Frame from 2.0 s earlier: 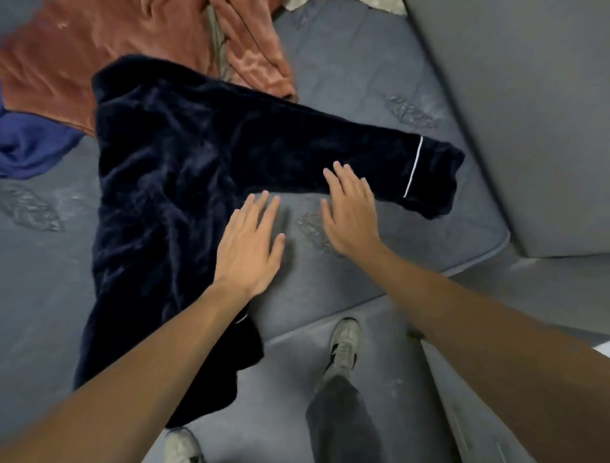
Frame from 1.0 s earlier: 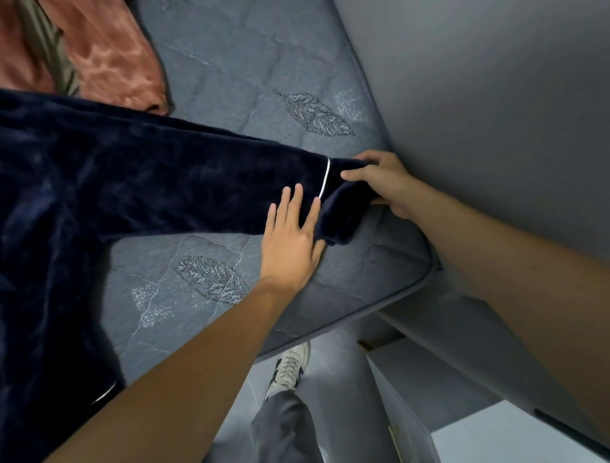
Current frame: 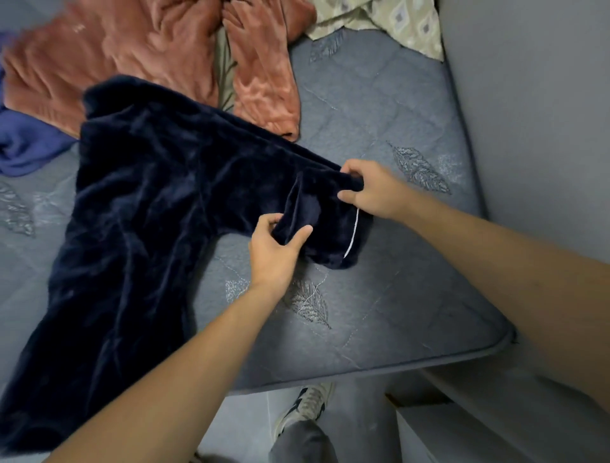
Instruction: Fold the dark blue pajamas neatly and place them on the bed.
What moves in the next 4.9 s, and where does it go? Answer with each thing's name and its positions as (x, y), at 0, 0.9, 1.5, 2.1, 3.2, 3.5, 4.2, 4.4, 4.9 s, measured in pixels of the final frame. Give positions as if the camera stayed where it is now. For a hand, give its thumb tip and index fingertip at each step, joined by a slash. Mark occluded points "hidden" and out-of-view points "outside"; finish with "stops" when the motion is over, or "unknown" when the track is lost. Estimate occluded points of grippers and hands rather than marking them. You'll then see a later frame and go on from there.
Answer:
dark blue velvet pajama top: (157, 224) (158, 218) (153, 221) (112, 241) (120, 258) (111, 273) (90, 312) (90, 320) (66, 337)
left hand: (312, 230)/(289, 219) (291, 235)/(277, 197) (307, 250)/(301, 198) (204, 214)/(196, 177) (100, 192)/(93, 155) (55, 342)/(53, 299) (28, 451)/(34, 424) (26, 458)/(31, 430) outside/(38, 426)
right hand: (339, 196)/(343, 187) (320, 207)/(327, 174) (332, 176)/(340, 173) (219, 115)/(225, 117) (149, 187)/(169, 152) (147, 314)/(169, 270) (180, 418)/(206, 374) (164, 433)/(212, 385) (190, 438)/(182, 389)

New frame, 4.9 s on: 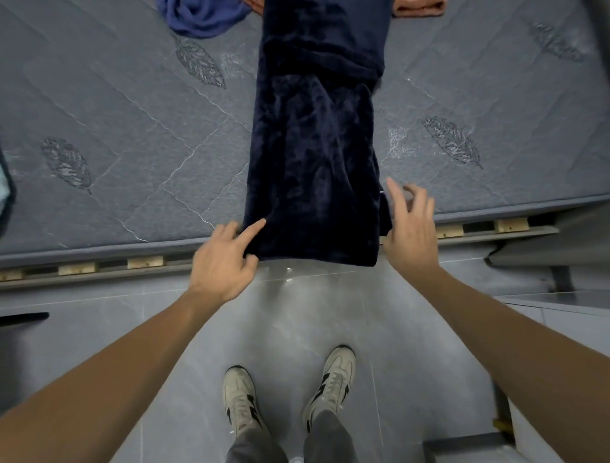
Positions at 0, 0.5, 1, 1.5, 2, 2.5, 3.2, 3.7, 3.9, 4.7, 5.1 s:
dark blue velvet pajama top: (315, 119) (314, 135) (315, 125) (325, 79) (326, 49) (318, 60) (322, 70) (323, 60) (321, 66) (320, 105) (329, 105)
left hand: (247, 253)/(261, 219) (229, 228)/(276, 208) (224, 219)/(265, 201) (233, 170)/(262, 151) (257, 58)/(260, 66) (263, 91)/(257, 121) (264, 128)/(258, 110) (318, 159)/(321, 129) (312, 158)/(313, 127) (261, 218)/(285, 169) (279, 205)/(291, 170)
right hand: (397, 221)/(391, 181) (389, 211)/(340, 209) (404, 211)/(352, 202) (378, 170)/(385, 171) (387, 72)/(384, 68) (379, 117)/(383, 127) (384, 137)/(391, 150) (363, 125)/(357, 101) (335, 175)/(331, 132) (395, 206)/(361, 170) (415, 198)/(392, 157)

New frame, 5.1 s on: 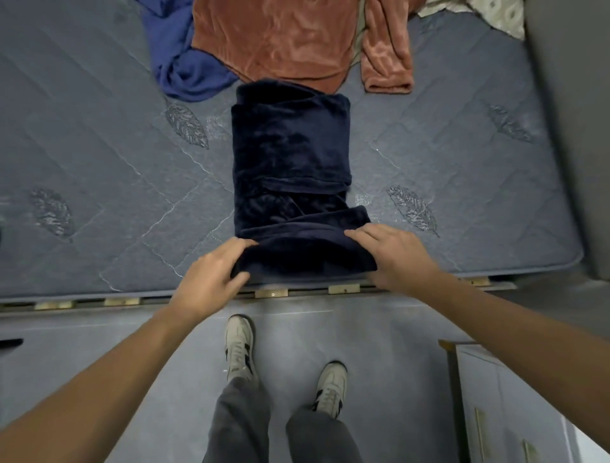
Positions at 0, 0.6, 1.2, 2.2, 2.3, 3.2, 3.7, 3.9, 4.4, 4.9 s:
dark blue velvet pajama top: (294, 186) (290, 122) (277, 121) (260, 118) (232, 110) outside hidden outside outside outside
left hand: (243, 273)/(256, 242) (236, 103)/(234, 81) (270, 114)/(270, 87) (257, 134)/(226, 96) (230, 131)/(194, 88) outside outside outside outside outside
right hand: (368, 272)/(349, 233) (341, 131)/(341, 92) (297, 128)/(307, 94) (284, 138)/(312, 92) (262, 137)/(292, 86) outside outside outside outside outside

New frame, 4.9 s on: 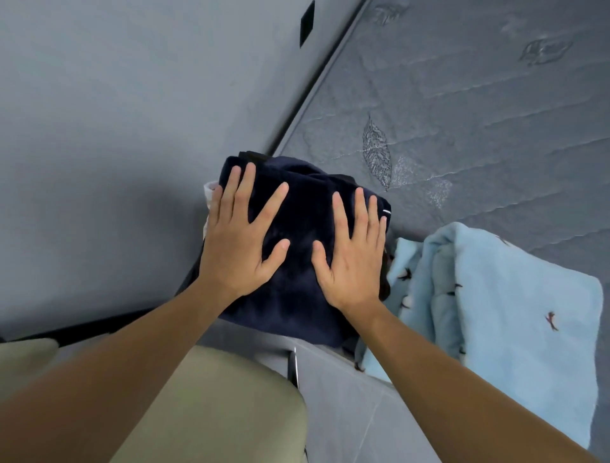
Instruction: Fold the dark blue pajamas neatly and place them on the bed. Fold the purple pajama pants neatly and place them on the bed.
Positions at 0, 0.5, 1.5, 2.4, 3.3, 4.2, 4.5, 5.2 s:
dark blue velvet pajama top: (300, 250) (305, 276) outside stops
left hand: (284, 233)/(280, 183) (284, 231)/(279, 173) outside outside outside outside outside outside
right hand: (319, 239)/(342, 195) (327, 239)/(353, 191) outside outside outside outside outside outside

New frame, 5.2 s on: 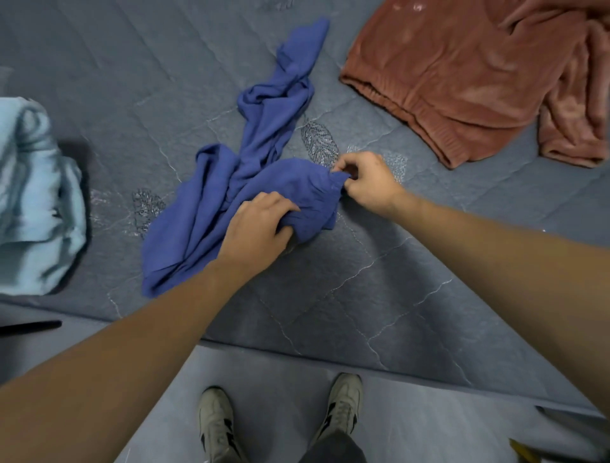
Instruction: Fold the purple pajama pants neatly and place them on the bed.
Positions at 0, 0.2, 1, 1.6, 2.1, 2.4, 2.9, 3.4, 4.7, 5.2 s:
purple pajama pants: (248, 181) (250, 161) hidden hidden hidden hidden hidden hidden hidden hidden
left hand: (283, 225)/(291, 213) (285, 196)/(291, 194) unknown
right hand: (347, 184)/(336, 183) (358, 176)/(348, 174) unknown

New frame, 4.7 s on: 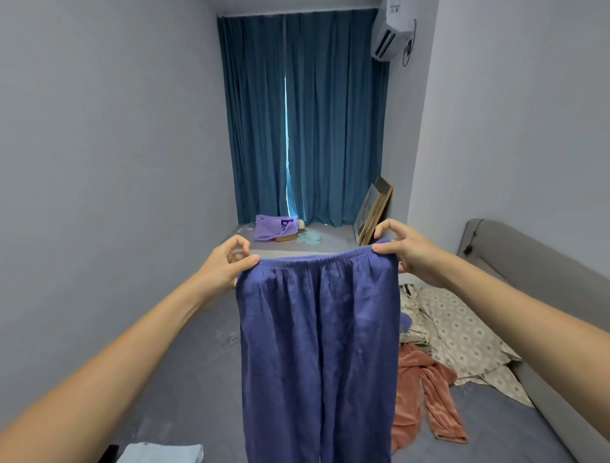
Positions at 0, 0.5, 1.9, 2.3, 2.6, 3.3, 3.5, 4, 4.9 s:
purple pajama pants: (319, 363) (307, 391) (299, 422) (304, 411) (305, 401) (291, 409) (302, 397) (305, 434) outside
left hand: (259, 255)/(248, 258) (270, 305)/(260, 308) (277, 323)/(278, 325) (269, 317)/(272, 319) (262, 307)/(265, 307) (263, 313)/(265, 312) (276, 317)/(277, 316) (288, 353)/(288, 352) outside
right hand: (373, 249)/(377, 240) (344, 308)/(341, 301) (321, 354)/(327, 347) (321, 340)/(337, 329) (322, 322)/(327, 307) (314, 324)/(319, 331) (316, 326)/(323, 335) (316, 359)/(318, 359) outside

